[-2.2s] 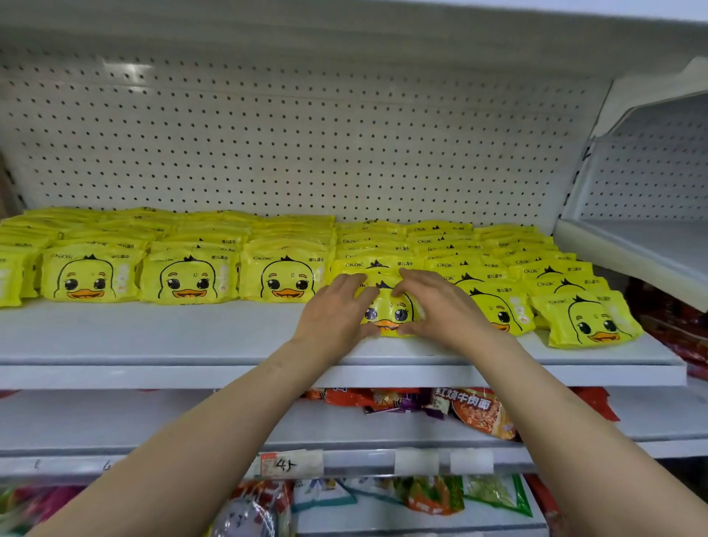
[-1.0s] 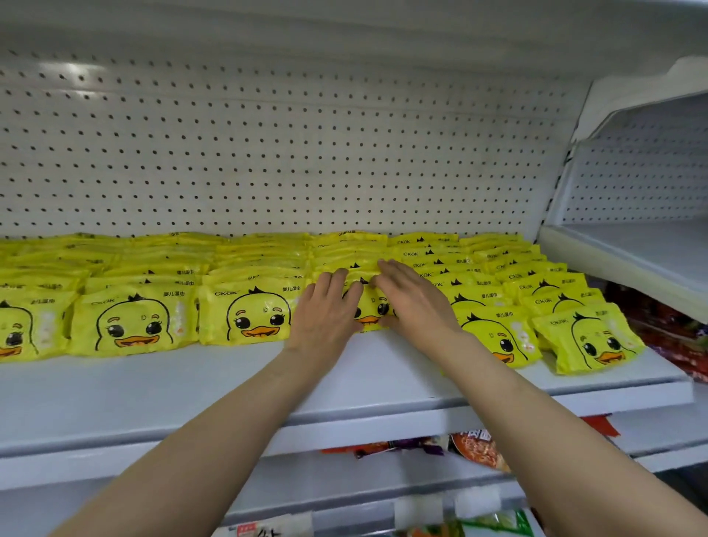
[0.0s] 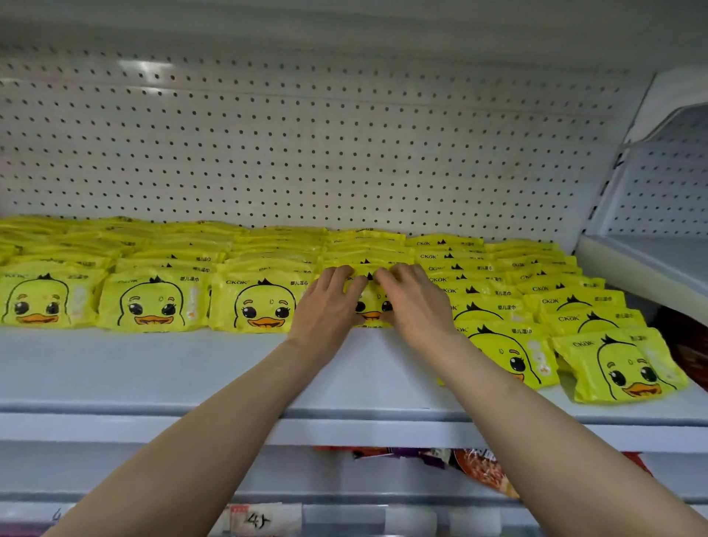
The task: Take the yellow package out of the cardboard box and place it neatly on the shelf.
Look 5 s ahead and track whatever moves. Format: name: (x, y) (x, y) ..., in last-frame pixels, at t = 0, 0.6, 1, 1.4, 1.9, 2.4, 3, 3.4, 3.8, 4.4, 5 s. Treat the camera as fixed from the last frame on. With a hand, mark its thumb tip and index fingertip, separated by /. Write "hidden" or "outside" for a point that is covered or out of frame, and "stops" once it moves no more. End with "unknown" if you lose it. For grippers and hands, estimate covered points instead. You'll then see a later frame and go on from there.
yellow duck-print package: (507, 355) (507, 355) (497, 355) (495, 353) (474, 324) (462, 305) (462, 303) (459, 302) (472, 305) stops
left hand: (357, 329)/(356, 286) (374, 328)/(361, 285) (485, 368)/(473, 307) (491, 382)/(475, 316) (463, 362)/(459, 298) (453, 339)/(448, 284) (446, 338)/(446, 284) (405, 338)/(405, 285) (349, 338)/(358, 290) (347, 329)/(358, 285) (558, 340)/(536, 285)
right hand: (386, 316)/(381, 279) (389, 317)/(390, 277) (483, 340)/(483, 288) (497, 375)/(480, 317) (475, 339)/(473, 283) (466, 322)/(463, 272) (478, 316)/(470, 273) (437, 309)/(435, 261) (376, 323)/(372, 278) (378, 321)/(370, 276) (564, 315)/(562, 262)

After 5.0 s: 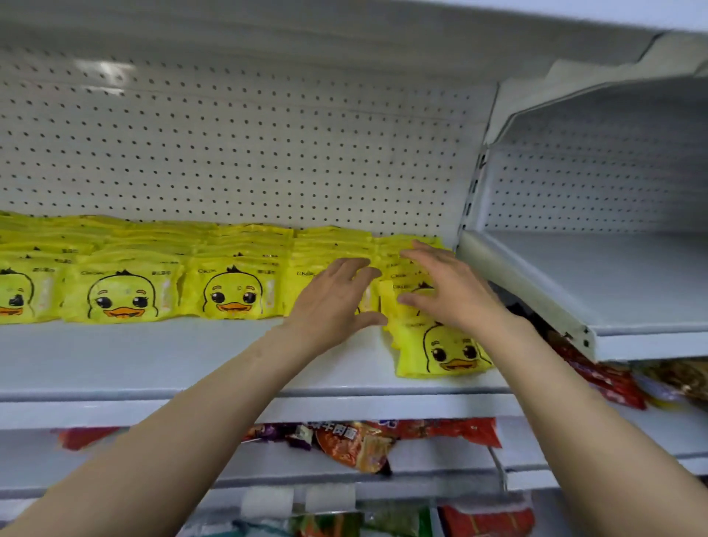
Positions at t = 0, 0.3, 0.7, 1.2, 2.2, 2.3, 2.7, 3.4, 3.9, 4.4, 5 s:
yellow duck-print package: (445, 349) (447, 345) (441, 327) (433, 309) (423, 294) stops
left hand: (386, 321)/(375, 271) (442, 360)/(424, 296) (439, 346)/(422, 287) (423, 333)/(419, 269) (403, 324)/(408, 266) (406, 323)/(408, 265) (407, 318)/(407, 263) (304, 332)/(312, 279) (299, 322)/(315, 277) (296, 324)/(312, 278) (219, 328)/(223, 277)
right hand: (397, 298)/(400, 250) (450, 347)/(439, 287) (443, 343)/(433, 282) (431, 322)/(431, 269) (425, 309)/(426, 262) (426, 310)/(427, 262) (423, 309)/(425, 260) (339, 317)/(339, 280) (337, 320)/(341, 280) (334, 316)/(339, 277) (254, 308)/(259, 272)

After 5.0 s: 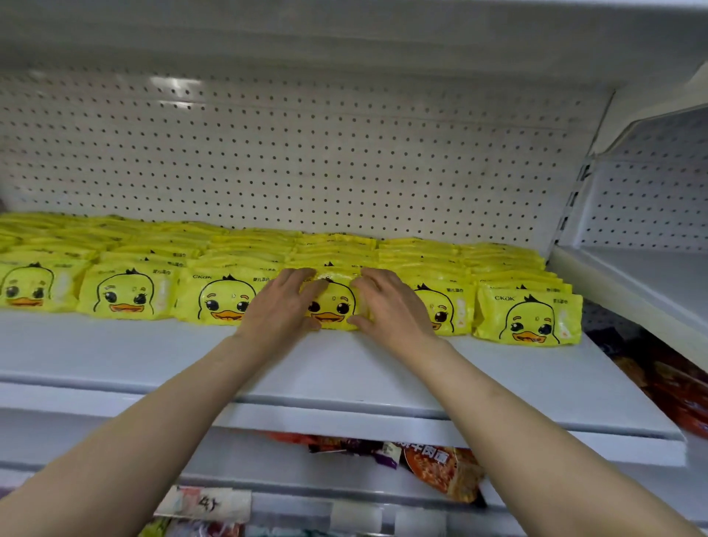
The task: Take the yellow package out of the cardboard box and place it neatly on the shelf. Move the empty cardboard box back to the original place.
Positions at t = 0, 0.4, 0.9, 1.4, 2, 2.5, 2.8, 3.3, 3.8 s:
yellow duck-print package: (330, 301) (331, 301) (326, 303) (315, 296) (315, 296) hidden hidden hidden hidden
left hand: (314, 337)/(319, 286) (312, 327)/(320, 283) (292, 323)/(299, 276) (180, 418)/(150, 353) unknown
right hand: (350, 319)/(355, 283) (339, 321)/(342, 290) (341, 316)/(337, 285) (251, 360)/(237, 316) outside unknown

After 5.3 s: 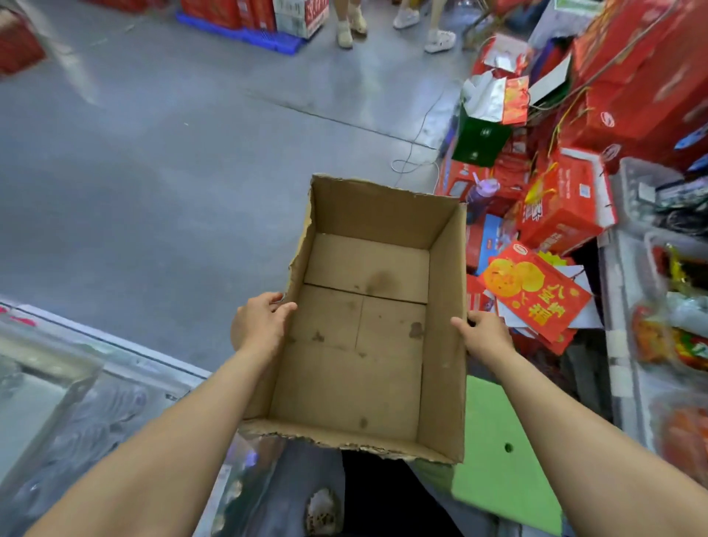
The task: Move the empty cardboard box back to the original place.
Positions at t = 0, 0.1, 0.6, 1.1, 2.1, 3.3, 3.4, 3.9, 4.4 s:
open brown cardboard box: (363, 323) (359, 296) (342, 155) (294, 47) outside outside outside outside outside
left hand: (293, 300)/(281, 294) (287, 271)/(279, 269) (277, 130)/(276, 139) (236, 14)/(235, 23) outside outside outside outside outside
right hand: (451, 318)/(456, 330) (442, 286)/(444, 298) (409, 136)/(417, 146) (350, 32)/(357, 46) outside outside outside outside outside

